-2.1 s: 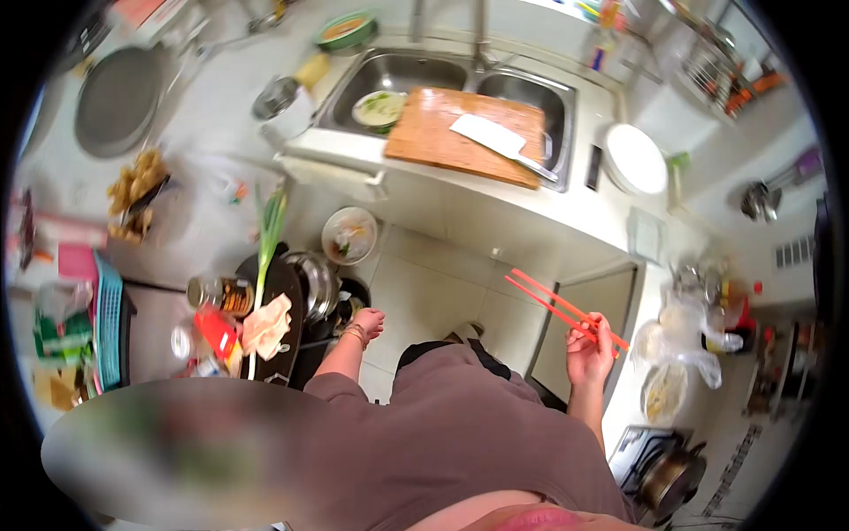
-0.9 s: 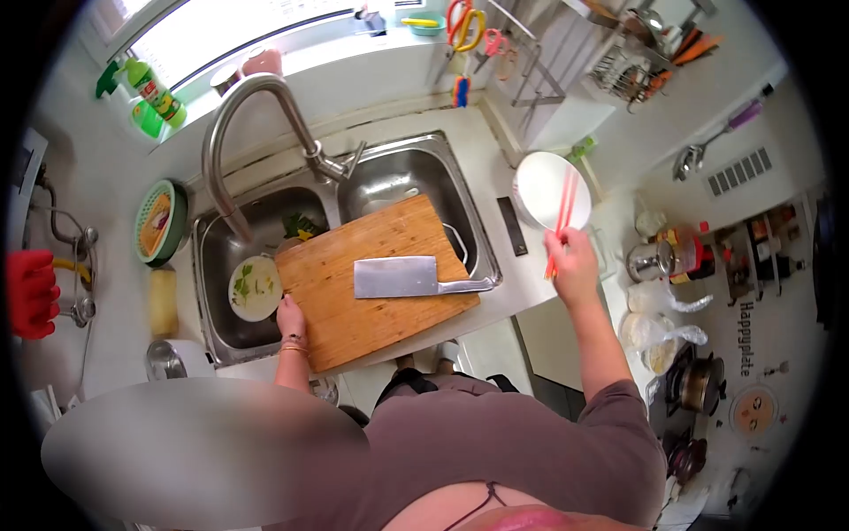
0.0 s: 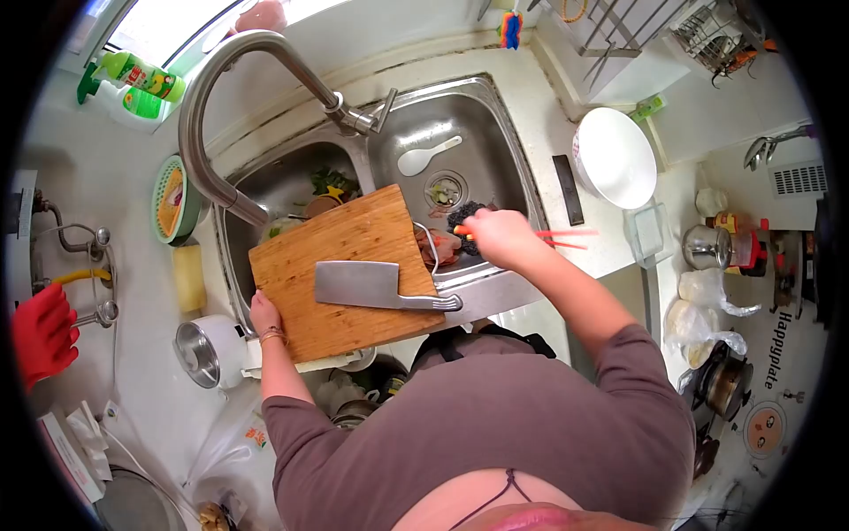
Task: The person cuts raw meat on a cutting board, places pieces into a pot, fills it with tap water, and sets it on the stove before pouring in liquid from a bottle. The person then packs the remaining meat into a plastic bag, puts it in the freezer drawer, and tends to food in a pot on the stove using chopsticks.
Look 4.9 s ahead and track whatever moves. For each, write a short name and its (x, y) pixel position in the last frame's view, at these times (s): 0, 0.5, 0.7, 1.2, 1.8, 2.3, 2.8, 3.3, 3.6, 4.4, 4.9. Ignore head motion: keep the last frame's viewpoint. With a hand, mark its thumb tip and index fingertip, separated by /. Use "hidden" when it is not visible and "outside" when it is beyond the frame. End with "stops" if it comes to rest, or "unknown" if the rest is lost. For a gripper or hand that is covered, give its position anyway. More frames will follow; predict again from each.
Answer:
red chopsticks: (533, 236) (551, 209) (570, 193) (494, 203) (421, 200) (399, 196) (398, 201) (501, 244) (573, 317) (642, 477) outside
wooden cutting board: (345, 276) (368, 268) (387, 259) stops
steel cleaver: (374, 288) (402, 276) (424, 264) stops
orange and beige dishcloth: (439, 247) (464, 217) (470, 195) (378, 202) (329, 196) (328, 197) (331, 197) (334, 171) (374, 147) (657, 459) (640, 527)
left hand: (258, 289)/(263, 296) (274, 280)/(280, 285) (295, 270)/(294, 273) (335, 180)/(371, 163) (295, 182)/(317, 172) (322, 172)/(325, 187) (334, 175)/(336, 183) (342, 167)/(349, 159) (376, 148)/(382, 145) (692, 450)/(703, 439) (643, 524)/outside
right hand: (480, 235)/(479, 235) (495, 224)/(493, 219) (510, 197)/(501, 195) (404, 207)/(401, 193) (364, 221)/(328, 197) (348, 220)/(329, 201) (349, 221)/(335, 214) (431, 233)/(428, 215) (514, 291)/(513, 282) (637, 485)/(640, 468) outside/(632, 525)

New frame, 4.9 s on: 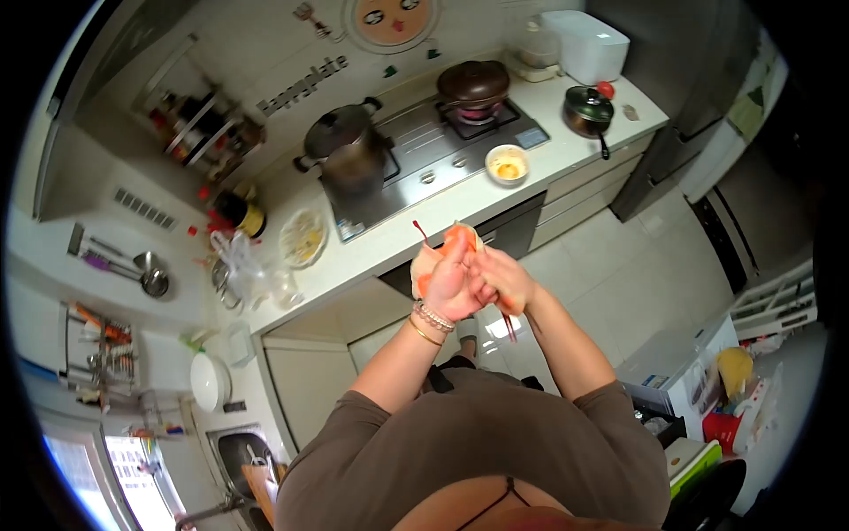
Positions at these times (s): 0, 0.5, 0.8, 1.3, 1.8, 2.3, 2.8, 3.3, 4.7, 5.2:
red chopsticks: (501, 308) (516, 163) (478, 127) (553, 73) (570, 83) (572, 67) (508, 73) (471, 97) (485, 86) (559, 93)
orange and beige dishcloth: (444, 258) (494, 165) (484, 166) (531, 103) (500, 117) (468, 130) (315, 185) (298, 181) (298, 167) (398, 116)
left hand: (457, 236)/(482, 254) (472, 158)/(474, 164) (465, 117)/(488, 115) (504, 125)/(499, 123) (517, 111)/(505, 101) (450, 121)/(459, 121) (289, 164)/(306, 166) (292, 161)/(302, 166) (282, 148)/(294, 152) (371, 101)/(394, 93)
right hand: (479, 248)/(463, 262) (503, 162)/(499, 163) (470, 128)/(472, 121) (543, 76)/(544, 80) (553, 107)/(535, 99) (561, 76)/(550, 69) (500, 82)/(491, 82) (447, 101)/(447, 104) (466, 84)/(464, 89) (588, 64)/(575, 82)

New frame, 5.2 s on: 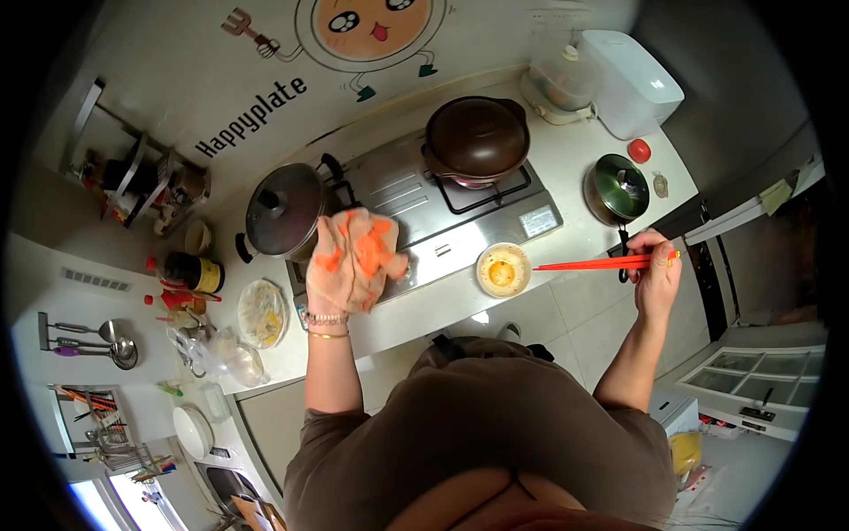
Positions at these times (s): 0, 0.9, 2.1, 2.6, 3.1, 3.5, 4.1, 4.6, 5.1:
red chopsticks: (605, 263) (679, 289) (687, 228) (683, 224) (668, 195) (624, 154) (546, 160) (566, 149) (536, 154)
orange and beige dishcloth: (358, 259) (469, 120) (479, 124) (480, 126) (485, 119) (473, 113) (436, 100) stops
brown clay pot lid: (478, 135) (478, 135) (493, 135) (491, 136) (497, 132) (487, 119) (453, 95) (457, 99) (456, 101)
left hand: (318, 229)/(353, 215) (481, 105)/(469, 90) (485, 130)/(494, 112) (485, 129)/(494, 109) (486, 123)/(489, 101) (475, 116)/(479, 92) (438, 105)/(435, 71) stops
right hand: (666, 241)/(633, 246) (724, 276)/(702, 278) (718, 210)/(700, 217) (712, 205)/(697, 216) (706, 196)/(689, 200) (646, 161)/(634, 160) (545, 195)/(544, 178) (570, 158)/(568, 153) (557, 145)/(545, 150)

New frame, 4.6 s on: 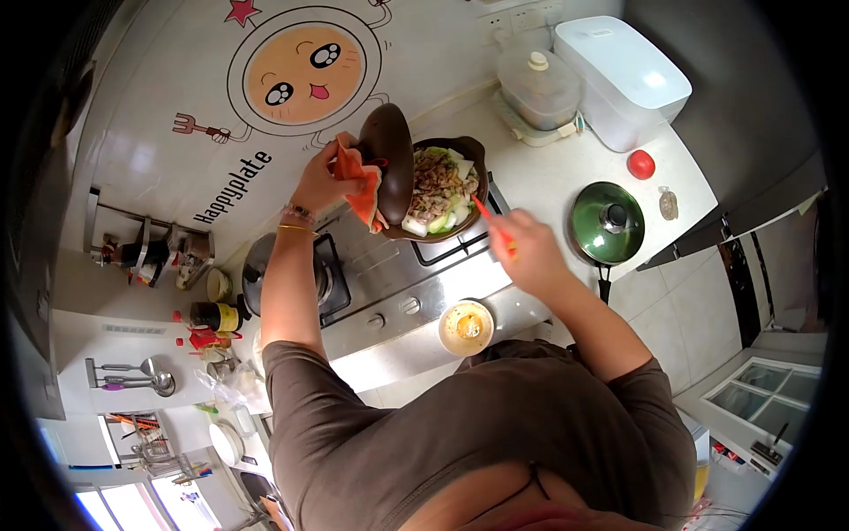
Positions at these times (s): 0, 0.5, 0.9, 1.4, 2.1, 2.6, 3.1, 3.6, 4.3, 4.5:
red chopsticks: (492, 223) (473, 220) (470, 215) (435, 219) (425, 208) (433, 201) (472, 162) (442, 144) (468, 134) (481, 156)
orange and beige dishcloth: (358, 183) (360, 181) (357, 182) (347, 186) (344, 185) (340, 189) (350, 188) (351, 187) (359, 185) (375, 182)
brown clay pot lid: (387, 165) (390, 164) (385, 166) (374, 166) (371, 163) (365, 167) (378, 170) (380, 169) (390, 171) (407, 170)
left hand: (362, 185)/(356, 148) (361, 184)/(355, 147) (359, 187)/(353, 150) (349, 185)/(343, 152) (348, 185)/(341, 148) (341, 192)/(334, 152) (351, 194)/(345, 156) (354, 192)/(347, 156) (360, 193)/(359, 157) (378, 186)/(375, 154)
right hand: (496, 235)/(496, 228) (497, 207)/(487, 210) (492, 202)/(486, 204) (448, 219)/(441, 215) (433, 209)/(430, 203) (433, 199)/(430, 195) (482, 164)/(479, 162) (455, 141)/(454, 141) (478, 130)/(477, 132) (494, 156)/(490, 153)

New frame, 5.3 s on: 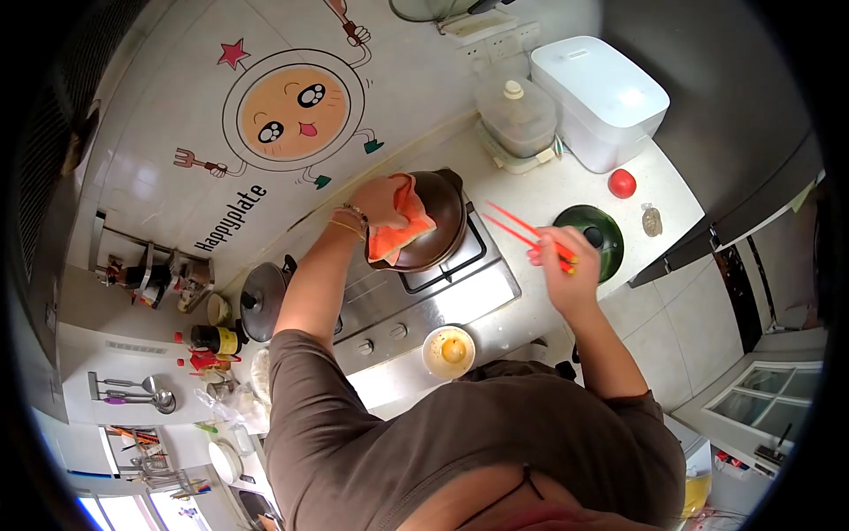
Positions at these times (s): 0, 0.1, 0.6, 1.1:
red chopsticks: (531, 235) (547, 236) (574, 245) (492, 320)
right hand: (545, 239)/(539, 234) (568, 239)/(560, 237) (610, 253)/(598, 247) (531, 305)/(523, 306)

